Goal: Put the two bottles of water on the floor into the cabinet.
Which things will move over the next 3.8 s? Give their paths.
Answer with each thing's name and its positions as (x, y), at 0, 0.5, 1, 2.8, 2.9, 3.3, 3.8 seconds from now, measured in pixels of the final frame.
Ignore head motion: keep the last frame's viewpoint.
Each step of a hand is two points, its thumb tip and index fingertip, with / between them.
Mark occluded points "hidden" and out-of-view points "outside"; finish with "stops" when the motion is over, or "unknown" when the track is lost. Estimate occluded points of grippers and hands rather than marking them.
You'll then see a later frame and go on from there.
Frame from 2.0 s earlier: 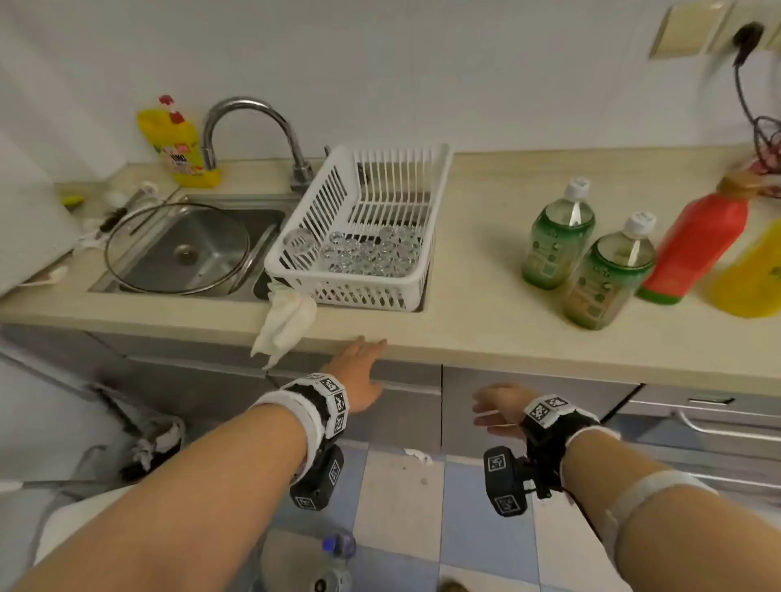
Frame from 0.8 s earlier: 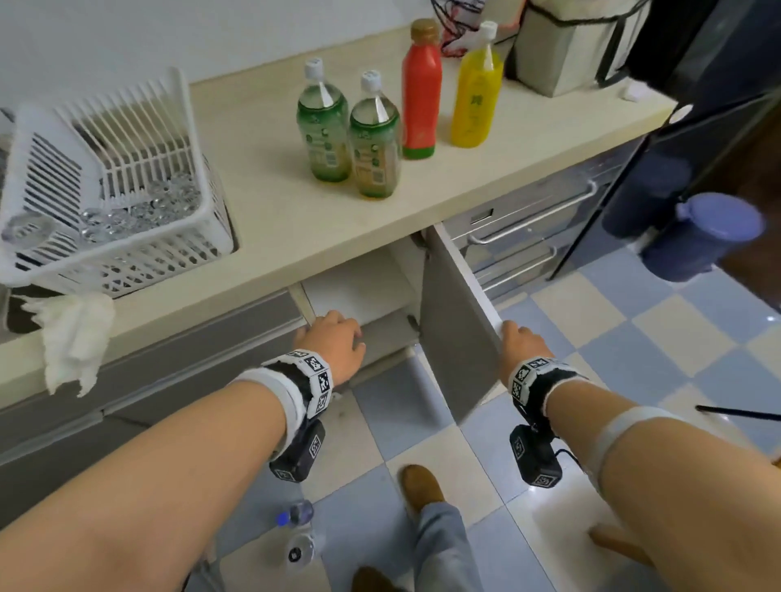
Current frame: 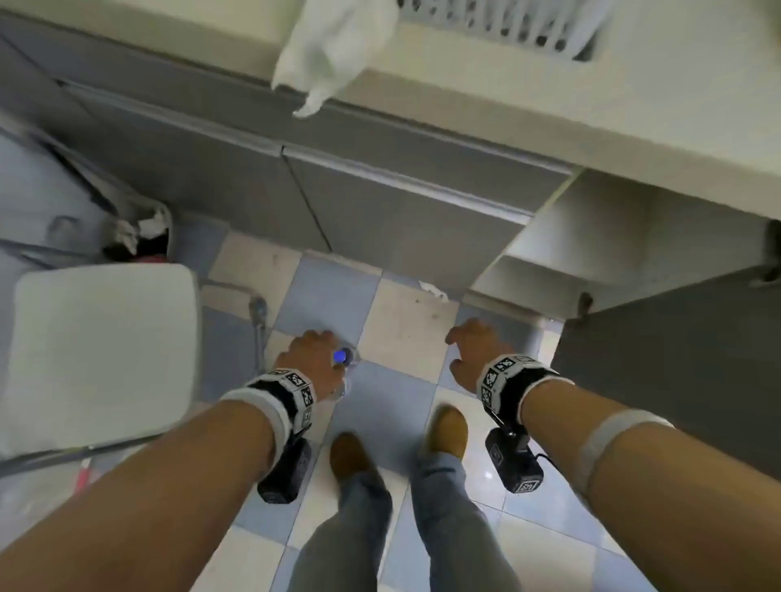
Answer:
clear water bottle with black cap: (334, 387) (334, 387) (340, 380) (655, 192) (657, 188) (670, 204) (670, 204)
clear water bottle with blue cap: (345, 358) (345, 358) (364, 353) hidden (683, 197) (698, 216) (698, 216)
left hand: (341, 365)/(334, 348) (332, 419)/(308, 382) (356, 393)/(339, 371) (655, 193)/(640, 154) (652, 189)/(639, 149) (614, 225)/(608, 195) (771, 233)/(735, 219)
right hand: (457, 361)/(449, 337) (350, 380)/(344, 343) (356, 365)/(364, 348) unknown

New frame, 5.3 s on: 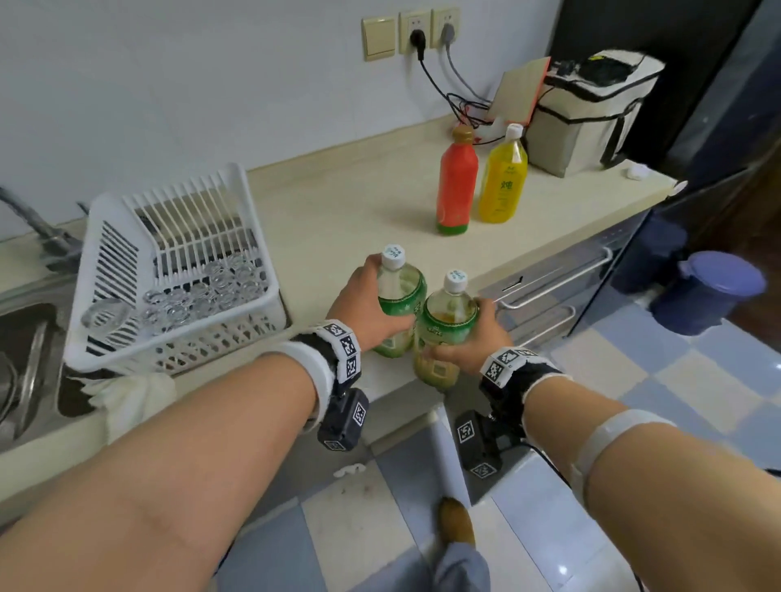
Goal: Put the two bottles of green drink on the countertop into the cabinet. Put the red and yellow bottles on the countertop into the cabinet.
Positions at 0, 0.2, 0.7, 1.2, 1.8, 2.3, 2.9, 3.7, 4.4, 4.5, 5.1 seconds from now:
green drink bottle with white cap: (397, 303) (403, 366) (403, 396) (394, 362) (398, 342) stops
green drink bottle with white cap: (445, 332) (456, 389) (458, 395) (426, 355) (427, 335) stops
red bottle with gold cap: (456, 182) (456, 182) (456, 182) (456, 182) (456, 182) (456, 182) (456, 182) (440, 208) (404, 365) (400, 394) (384, 378)
yellow drink bottle with white cap: (503, 177) (503, 177) (503, 177) (503, 177) (503, 177) (503, 177) (503, 177) (495, 200) (463, 365) (465, 386) (441, 389)
left hand: (415, 318)/(391, 265) (421, 381)/(397, 326) (420, 403)/(393, 368) (410, 365)/(385, 346) (406, 356)/(383, 329) (417, 370)/(415, 368) (473, 234)/(443, 196) (473, 197)/(442, 172) (427, 390)/(395, 345) (423, 418)/(393, 371) (403, 393)/(378, 373)
right hand: (424, 350)/(468, 305) (436, 408)/(473, 360) (442, 414)/(471, 367) (417, 373)/(427, 334) (431, 353)/(439, 346) (445, 359)/(448, 363) (518, 225)/(548, 203) (487, 187)/(517, 164) (434, 372)/(478, 338) (440, 394)/(478, 358) (431, 403)/(449, 369)

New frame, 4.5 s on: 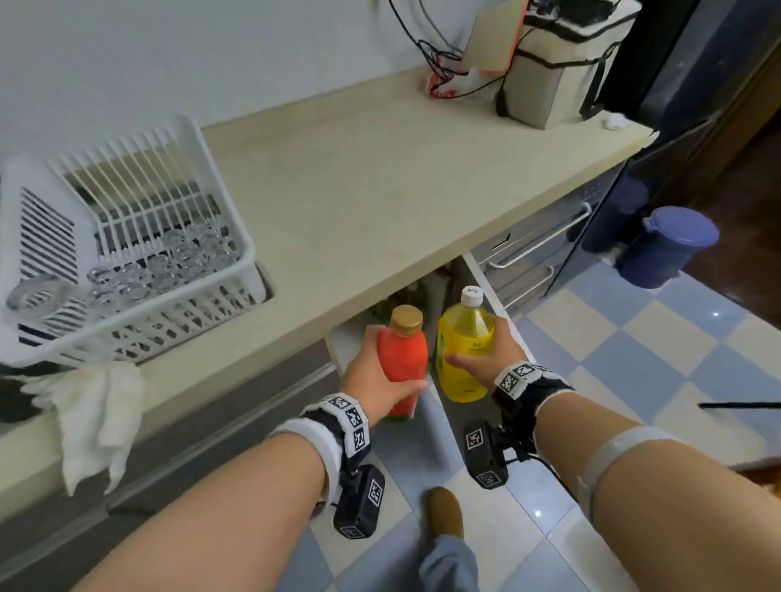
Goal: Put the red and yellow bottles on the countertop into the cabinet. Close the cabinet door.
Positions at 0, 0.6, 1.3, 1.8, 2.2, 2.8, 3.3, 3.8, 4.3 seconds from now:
grey cabinet door: (478, 391) (478, 391) (478, 391) (478, 391) (478, 391) (478, 391) (472, 351) (443, 331) (422, 316)
red bottle with gold cap: (402, 360) (376, 348) (344, 312) (341, 317) (341, 317) (341, 317) (341, 317) (341, 317) hidden
yellow drink bottle with white cap: (465, 347) (433, 354) (423, 347) (393, 351) (353, 347) (352, 343) (352, 343) (352, 343) hidden
left hand: (433, 382)/(395, 335) (397, 362)/(368, 343) (358, 315)/(321, 316) (368, 392)/(367, 392) (338, 407)/(339, 410) (350, 411)/(354, 416) (413, 401)/(418, 410) (385, 427)/(386, 435) (319, 395)/(322, 403)
right hand: (446, 355)/(482, 315) (426, 369)/(442, 333) (417, 365)/(424, 330) (391, 369)/(398, 334) (349, 363)/(363, 333) (382, 393)/(385, 384) (531, 387)/(546, 336) (464, 399)/(460, 398) (352, 366)/(355, 358)

